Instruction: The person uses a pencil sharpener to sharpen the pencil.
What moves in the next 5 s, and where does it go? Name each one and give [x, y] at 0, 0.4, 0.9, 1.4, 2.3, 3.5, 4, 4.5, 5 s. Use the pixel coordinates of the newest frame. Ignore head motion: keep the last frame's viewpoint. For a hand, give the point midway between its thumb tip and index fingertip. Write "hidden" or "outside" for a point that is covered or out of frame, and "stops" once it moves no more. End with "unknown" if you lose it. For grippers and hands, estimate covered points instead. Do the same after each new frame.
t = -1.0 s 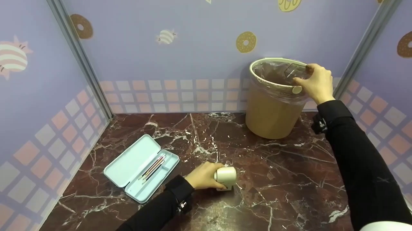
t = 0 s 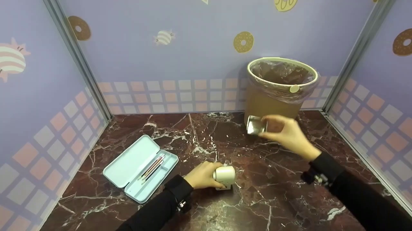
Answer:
white pencil sharpener: [225, 176] [224, 176] [224, 177] [225, 177] [224, 176] [225, 176] [235, 170] [280, 149] hidden
clear plastic shavings drawer: [256, 125] [249, 161] [245, 178] [242, 178] [237, 179] hidden hidden hidden hidden
left hand: [222, 176] [222, 176] [222, 176] [222, 176] [222, 177] [222, 177] [223, 165] [201, 143] unknown
right hand: [258, 126] [251, 158] [244, 175] [240, 176] [231, 177] [225, 178] [238, 172] [281, 154] unknown

